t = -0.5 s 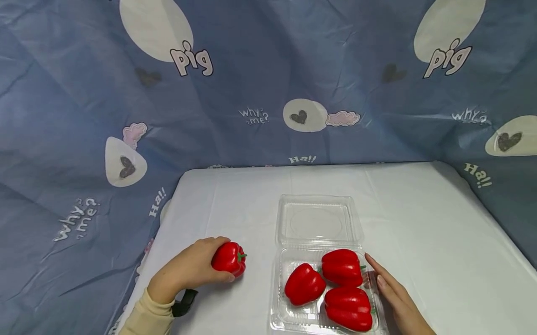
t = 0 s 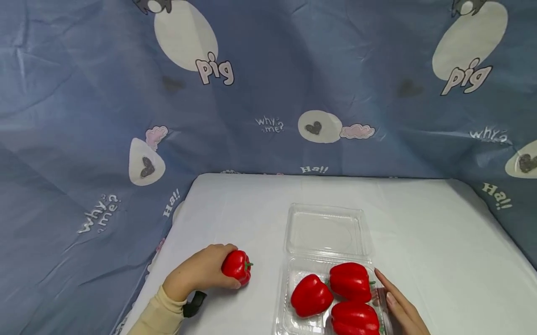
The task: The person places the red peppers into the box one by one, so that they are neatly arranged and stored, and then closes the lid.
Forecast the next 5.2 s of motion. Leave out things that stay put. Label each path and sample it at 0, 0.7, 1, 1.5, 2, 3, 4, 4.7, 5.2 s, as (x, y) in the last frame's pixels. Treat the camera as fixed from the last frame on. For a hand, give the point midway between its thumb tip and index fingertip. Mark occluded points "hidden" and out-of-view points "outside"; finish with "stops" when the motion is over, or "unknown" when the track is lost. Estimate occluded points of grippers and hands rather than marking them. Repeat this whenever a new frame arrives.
red bell pepper: (237, 267) (235, 271) (235, 272) (234, 273) (235, 273) (236, 272) (243, 261) (306, 307) (316, 316)
red bell pepper: (311, 296) (311, 296) (311, 296) (311, 296) (311, 296) (311, 296) (311, 296) (311, 296) (313, 282)
left hand: (234, 269) (231, 275) (230, 276) (230, 278) (231, 278) (231, 279) (240, 266) (302, 316) (310, 321)

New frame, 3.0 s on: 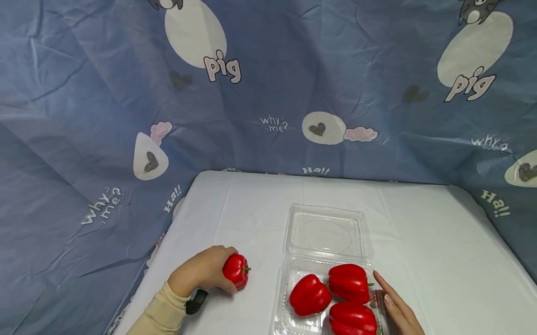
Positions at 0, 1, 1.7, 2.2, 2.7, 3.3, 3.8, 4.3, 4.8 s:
red bell pepper: (236, 271) (244, 260) (308, 307) (317, 316) (319, 317) (316, 317) (313, 315) (305, 311) (305, 311)
red bell pepper: (310, 296) (310, 296) (310, 296) (314, 282) (311, 276) stops
left hand: (231, 277) (242, 264) (304, 315) (311, 320) (314, 312) (314, 315) (315, 311) (299, 230) (301, 221)
right hand: (373, 282) (373, 281) (374, 281) (373, 281) (373, 282) (372, 281) (372, 281) (372, 281) (379, 268)

